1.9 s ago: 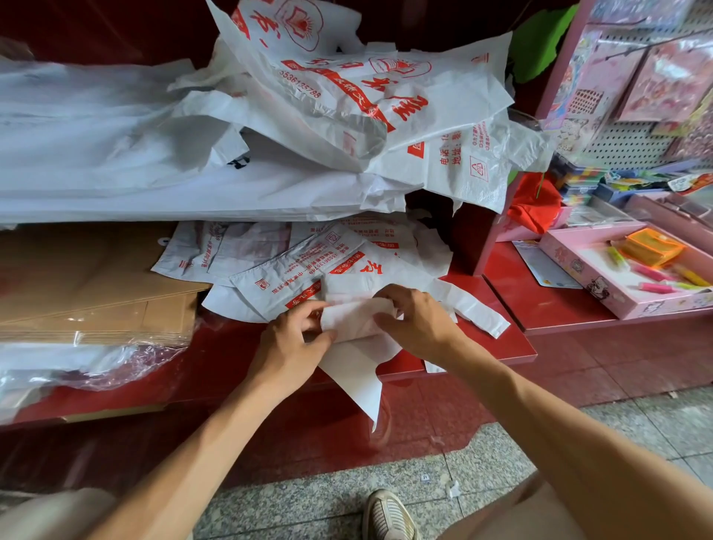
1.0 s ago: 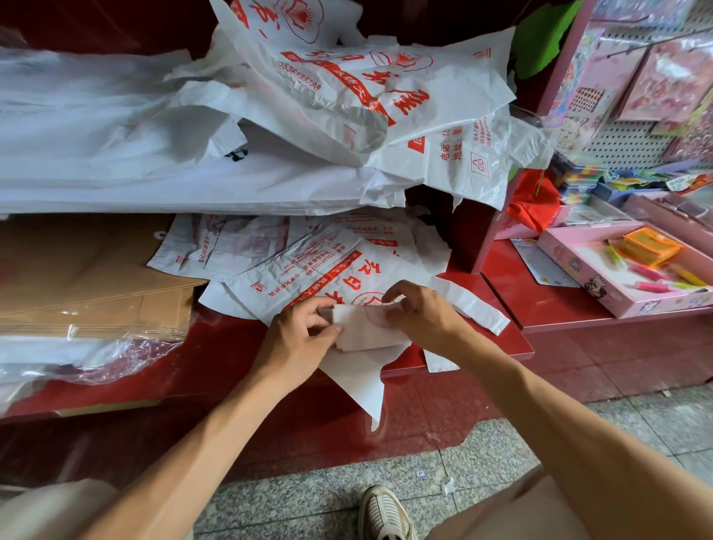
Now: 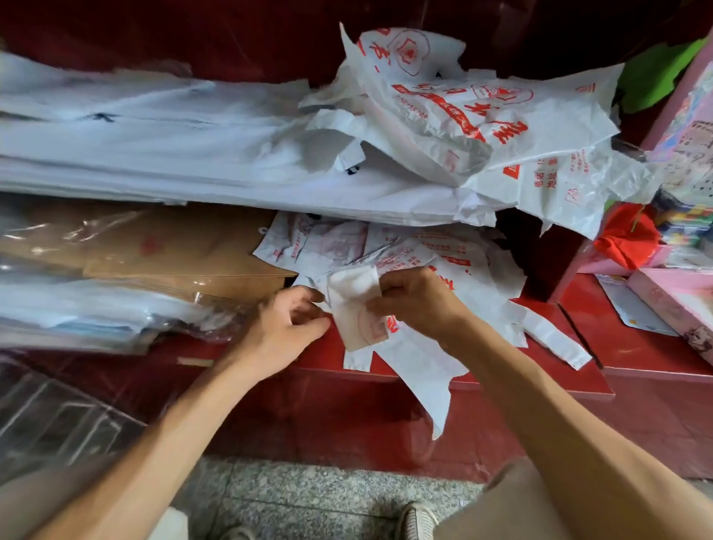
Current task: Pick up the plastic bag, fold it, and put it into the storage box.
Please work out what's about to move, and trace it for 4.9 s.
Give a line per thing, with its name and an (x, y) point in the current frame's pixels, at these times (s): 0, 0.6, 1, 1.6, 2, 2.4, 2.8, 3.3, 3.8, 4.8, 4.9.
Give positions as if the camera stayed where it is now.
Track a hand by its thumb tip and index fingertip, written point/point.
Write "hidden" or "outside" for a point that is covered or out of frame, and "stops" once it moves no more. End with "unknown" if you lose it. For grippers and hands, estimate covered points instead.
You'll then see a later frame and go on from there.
white plastic bag with red print: (359, 306) outside outside outside outside outside outside outside hidden hidden hidden
white plastic bag with red print: (410, 323) (410, 323) (410, 323) (410, 323) (410, 323) (410, 323) (410, 323) (410, 323) (410, 323) (394, 317) (394, 317)
left hand: (327, 319)/(327, 305) outside outside outside outside outside outside outside (314, 361)/(339, 329) (359, 317)/(352, 305) (358, 323)/(357, 306)
right hand: (377, 307)/(371, 307) outside outside outside outside outside outside (87, 389)/(111, 325) (395, 378)/(395, 329) (463, 293)/(454, 281) (450, 289)/(443, 260)

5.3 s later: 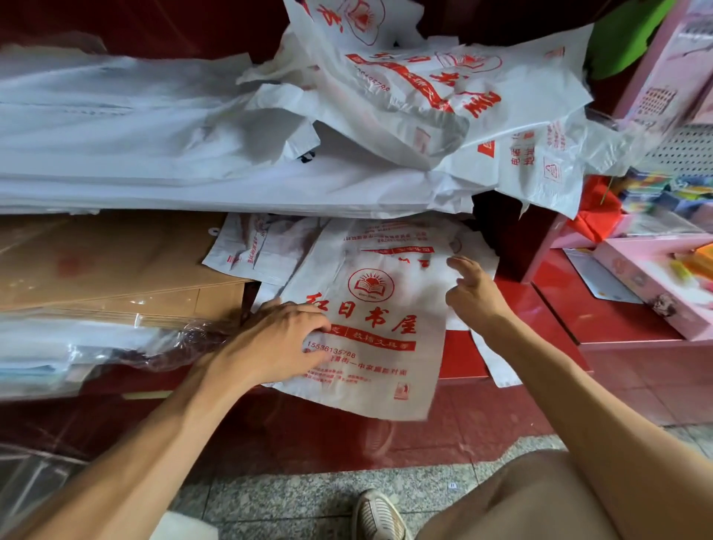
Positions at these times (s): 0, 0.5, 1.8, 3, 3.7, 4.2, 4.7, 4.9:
white plastic bag with red print: (365, 323) (367, 307) (341, 302) (368, 309) (366, 306) (370, 310) (374, 318) (375, 320)
left hand: (341, 362)/(341, 324) (334, 339)/(359, 323) (351, 356)/(362, 332) (302, 344)/(290, 312) (306, 334)/(323, 329) (300, 334)/(301, 311) (312, 333)/(289, 296) (336, 337)/(320, 302)
right hand: (452, 297)/(444, 264) (448, 292)/(448, 295) (377, 385)/(362, 324) (441, 313)/(465, 328) (432, 347)/(410, 314) (438, 305)/(444, 289) (453, 324)/(454, 296) (427, 323)/(423, 296)

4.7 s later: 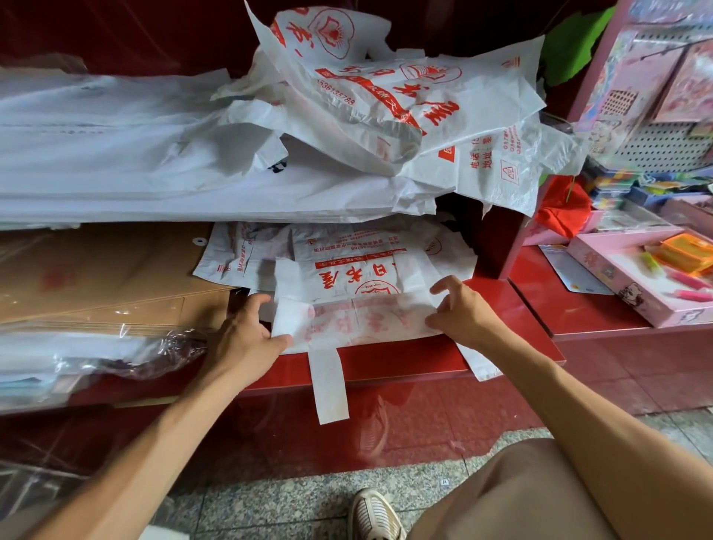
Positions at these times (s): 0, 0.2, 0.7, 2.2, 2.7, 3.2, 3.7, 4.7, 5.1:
white plastic bag with red print: (356, 318) (357, 321) (352, 314) (356, 311) (368, 300) (368, 311) (379, 315) (382, 314) (384, 321)
left hand: (296, 336)/(273, 300) (318, 338)/(302, 305) (289, 316)/(299, 310) (289, 315)/(292, 321) (336, 357)/(349, 319) (357, 341)/(338, 359) (389, 377)/(369, 330) (371, 347)/(360, 322) (374, 347)/(356, 290)
right hand: (433, 321)/(433, 294) (407, 321)/(403, 296) (424, 307)/(412, 300) (429, 266)/(431, 269) (354, 362)/(348, 322) (394, 332)/(398, 337) (411, 357)/(376, 319) (400, 335)/(391, 298) (406, 319)/(400, 324)

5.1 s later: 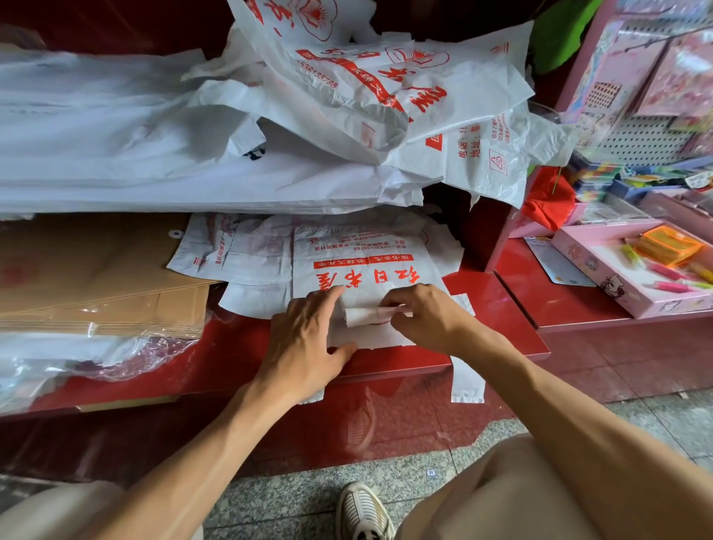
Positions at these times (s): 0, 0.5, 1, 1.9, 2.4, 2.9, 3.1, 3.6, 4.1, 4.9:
white plastic bag with red print: (370, 315) (372, 318) (334, 303) outside hidden hidden hidden hidden hidden hidden
left hand: (360, 342)/(342, 284) (364, 334)/(355, 321) (315, 314)/(304, 301) outside unknown
right hand: (392, 313)/(386, 318) (379, 326)/(397, 314) (327, 304)/(335, 298) outside unknown

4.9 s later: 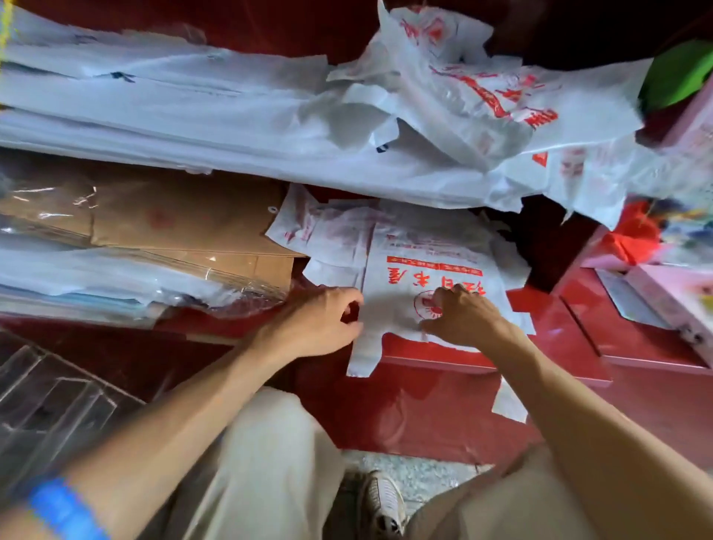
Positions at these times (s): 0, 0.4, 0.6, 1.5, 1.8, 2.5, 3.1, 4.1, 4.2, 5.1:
white plastic bag with red print: (432, 289) (428, 311) (428, 319) (402, 310) (407, 334) (403, 341) (400, 337) (402, 330) (408, 325) (417, 291)
left hand: (361, 324)/(365, 300) (349, 308)/(368, 310) (337, 299)/(357, 315) (362, 307)/(353, 278) (365, 274)/(343, 257) (369, 275)/(374, 252) (386, 306)/(388, 289) (385, 335)/(398, 327) (397, 354)/(397, 332) (371, 321)/(380, 319)
right hand: (421, 323)/(435, 299) (418, 291)/(406, 266) (384, 309)/(352, 272) (463, 282)/(459, 287) (464, 296)/(460, 298) (475, 295)/(480, 305) (463, 268)/(463, 257) (485, 256)/(481, 245) (484, 261)/(472, 261) (486, 326)/(486, 325)

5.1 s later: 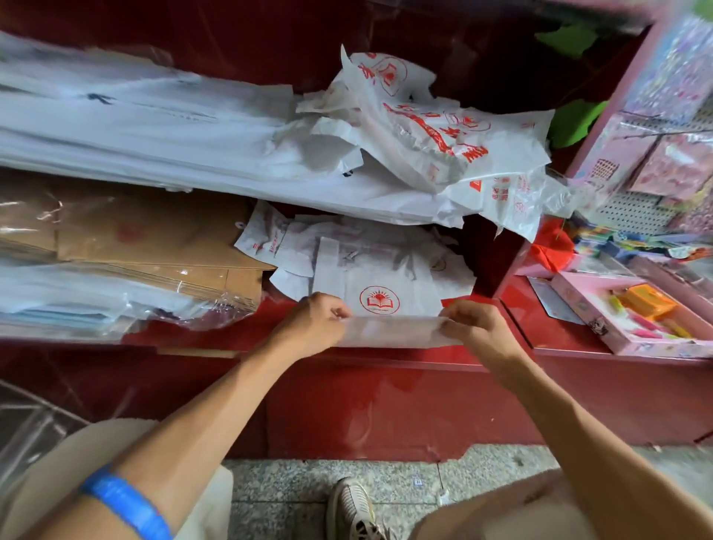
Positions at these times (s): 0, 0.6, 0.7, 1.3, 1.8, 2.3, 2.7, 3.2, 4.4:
left hand: (339, 326)/(347, 324) (337, 328)/(330, 314) (345, 323)/(331, 312) (325, 328)/(317, 322) (313, 328)/(320, 321) (336, 338)/(376, 310) (371, 347)/(360, 293) (361, 325)/(353, 314) (330, 315)/(330, 295)
right hand: (439, 325)/(439, 324) (442, 311)/(453, 310) (440, 327)/(454, 314) (444, 334)/(451, 322) (447, 342)/(451, 325) (390, 332)/(383, 308) (390, 335)/(401, 298) (390, 341)/(382, 315) (457, 317)/(454, 329)

